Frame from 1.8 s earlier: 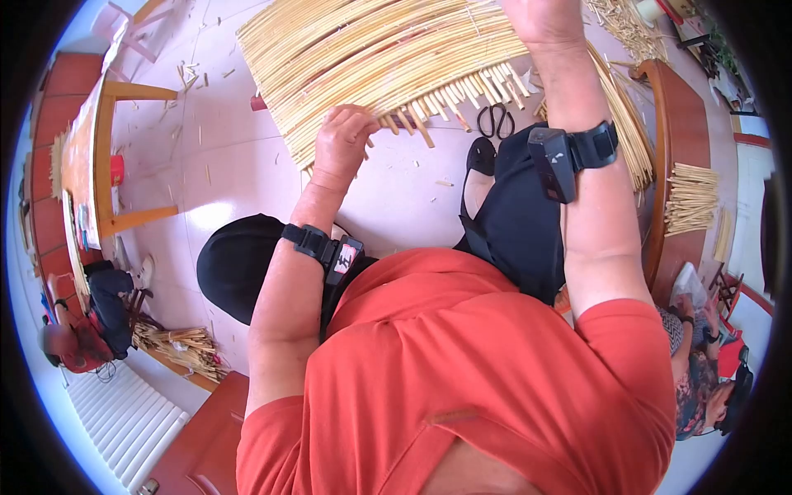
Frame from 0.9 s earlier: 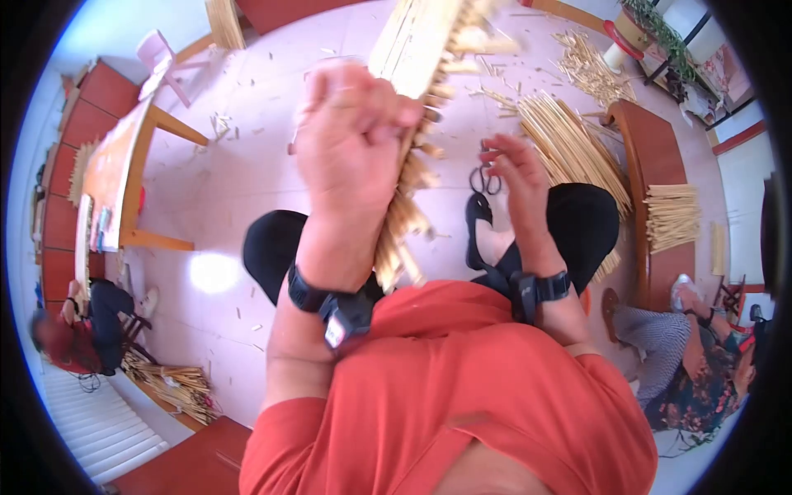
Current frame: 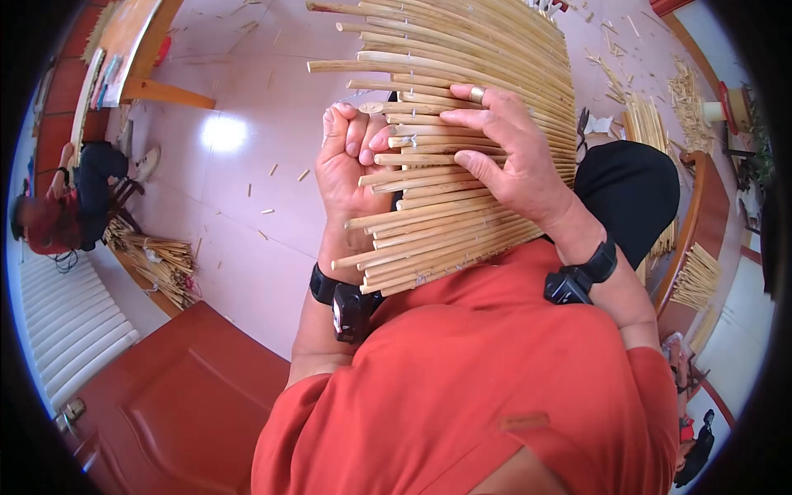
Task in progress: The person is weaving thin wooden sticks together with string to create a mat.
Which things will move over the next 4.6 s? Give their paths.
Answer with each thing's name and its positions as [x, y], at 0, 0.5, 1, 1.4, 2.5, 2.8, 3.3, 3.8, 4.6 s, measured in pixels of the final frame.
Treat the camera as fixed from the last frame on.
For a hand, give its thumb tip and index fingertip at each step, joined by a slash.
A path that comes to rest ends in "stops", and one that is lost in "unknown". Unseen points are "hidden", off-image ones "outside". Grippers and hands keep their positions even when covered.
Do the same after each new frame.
woven stick mat: [464, 136] [450, 121] [458, 114] [466, 108] [479, 69] [476, 66] [481, 68] [489, 75] [516, 72]
white string with needle: hidden hidden hidden hidden [371, 87] [436, 77] [436, 83] hidden hidden
left hand: [323, 108]/[342, 114] [353, 101]/[373, 101] [359, 85]/[369, 84] [358, 83]/[364, 121] [354, 87]/[374, 95] [344, 51]/[359, 54] [363, 12]/[383, 20] [390, 30]/[404, 34] [398, 11]/[417, 25]
right hand: [460, 160]/[451, 117] [421, 126]/[429, 51] [427, 120]/[440, 48] [430, 121]/[421, 102] [464, 71]/[469, 45] [462, 70]/[470, 19] [462, 78]/[466, 23] [462, 70]/[443, 63] [521, 65]/[494, 49]

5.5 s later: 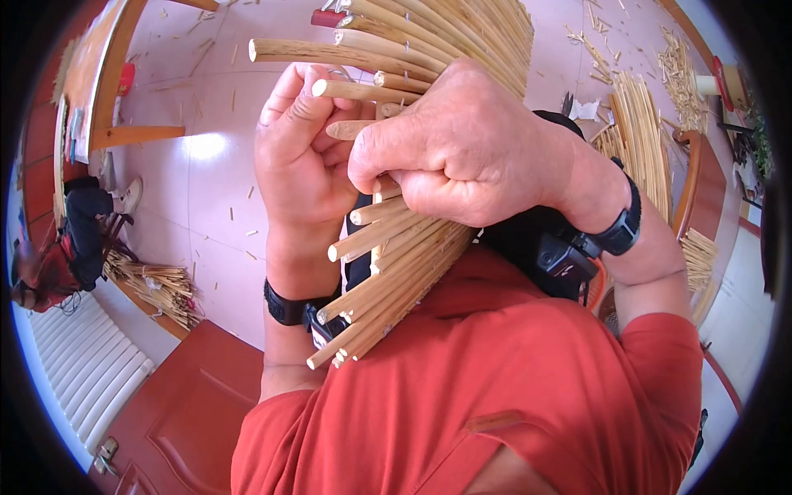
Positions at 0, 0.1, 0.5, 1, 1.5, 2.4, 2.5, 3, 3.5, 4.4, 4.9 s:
woven stick mat: [433, 142] [432, 143] [429, 143] [433, 153] [441, 148] [656, 338] [650, 323] [461, 64] [442, 54] [517, 153] [383, 98]
white string with needle: [339, 72] [339, 73] hidden hidden hidden [733, 380] [656, 430] [467, 59] [406, 157] [512, 257] [540, 258]
left hand: [314, 75]/[331, 86] [312, 74]/[328, 82] [303, 92]/[314, 102] [320, 100]/[332, 112] [337, 94]/[353, 105] [691, 380]/[673, 409] [707, 392]/[689, 411] [565, 87]/[558, 85] [505, 242]/[506, 241] [503, 259]/[507, 262] [403, 211]/[401, 231]
right hand: [411, 169]/[386, 177] [411, 169]/[385, 177] [410, 169]/[374, 176] [436, 130]/[420, 79] [447, 121]/[428, 78] [668, 352]/[689, 296] [652, 317]/[659, 260] [485, 180]/[471, 178] [532, 152]/[527, 142] [514, 272]/[491, 254] unknown

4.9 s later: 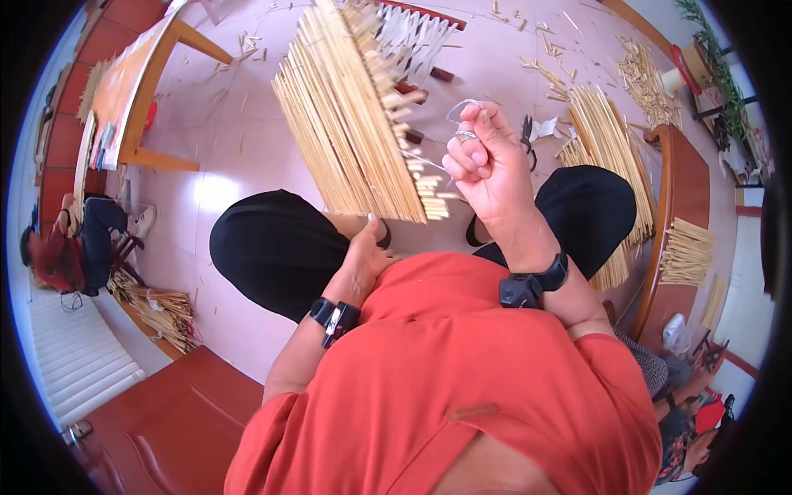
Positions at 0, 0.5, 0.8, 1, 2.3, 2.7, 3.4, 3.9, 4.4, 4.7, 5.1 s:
woven stick mat: [349, 124] [320, 70] [364, 42] [382, 57] [382, 60] [382, 60] [381, 63] [404, 59] [402, 62] [409, 99] [407, 104]
white string with needle: [423, 169] [432, 146] [439, 129] [444, 116] [506, 80] [541, 152] outside [387, 19] [392, 25] [397, 56] [395, 67]
left hand: [370, 215]/[374, 241] [342, 205]/[357, 200] [310, 146]/[320, 138] [325, 122]/[326, 113] [340, 64]/[342, 66] [314, 137]/[286, 145] [326, 132]/[329, 123] [362, 120]/[374, 113] [379, 103]/[391, 100] [403, 155]/[411, 150] [397, 199]/[402, 196]

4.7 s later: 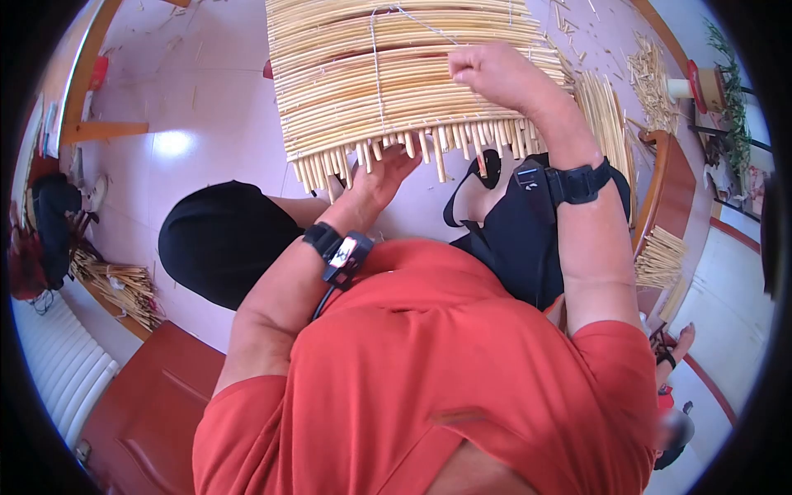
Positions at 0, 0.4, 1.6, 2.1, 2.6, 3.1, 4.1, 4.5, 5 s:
woven stick mat: [408, 72] [408, 83] [371, 91] [367, 91] [372, 89] [377, 86] [382, 76] stops
white string with needle: [401, 11] [398, 29] [349, 71] [345, 72] [349, 63] [352, 53] [354, 33] stops
left hand: [388, 136]/[398, 128] [379, 198]/[382, 184] [342, 139]/[356, 134] [349, 140]/[358, 135] [349, 139]/[358, 135] [352, 139]/[362, 133] stops
right hand: [460, 74]/[463, 75] [435, 100]/[438, 95] [378, 110]/[370, 105] [381, 113]/[377, 114] [384, 117]/[380, 119] [390, 115]/[385, 114] [383, 106]/[387, 105] stops

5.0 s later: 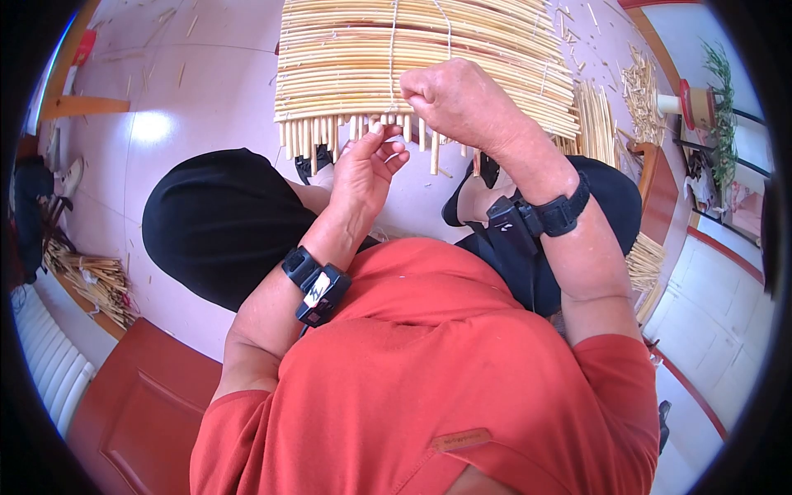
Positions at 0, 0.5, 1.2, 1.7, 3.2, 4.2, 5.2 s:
woven stick mat: [421, 62] [420, 62] [409, 56] [400, 48] stops
white string with needle: [396, 15] [396, 13] outside stops
right hand: [417, 93]/[419, 93] [414, 95]/[415, 94] [404, 89]/[402, 92] [400, 88]/[392, 93] [398, 87]/[397, 91] stops

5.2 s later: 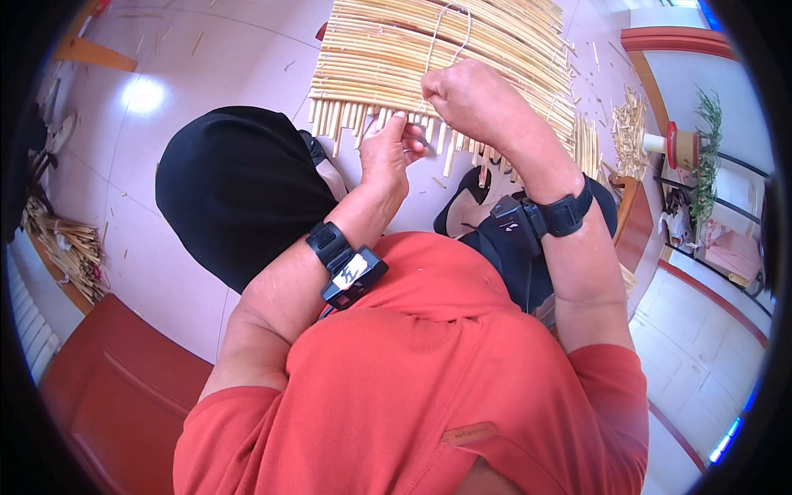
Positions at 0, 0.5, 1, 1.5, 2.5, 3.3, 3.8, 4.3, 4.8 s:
white string with needle: [454, 5] [452, 6] [449, 5] [439, 14] stops
right hand: [438, 91]/[438, 94] [437, 92]/[436, 95] [434, 91]/[436, 96] [436, 89]/[436, 94] [431, 89]/[430, 92] [424, 96]/[420, 92] [422, 102]/[419, 96] [406, 109]/[403, 93] [405, 116]/[396, 92]

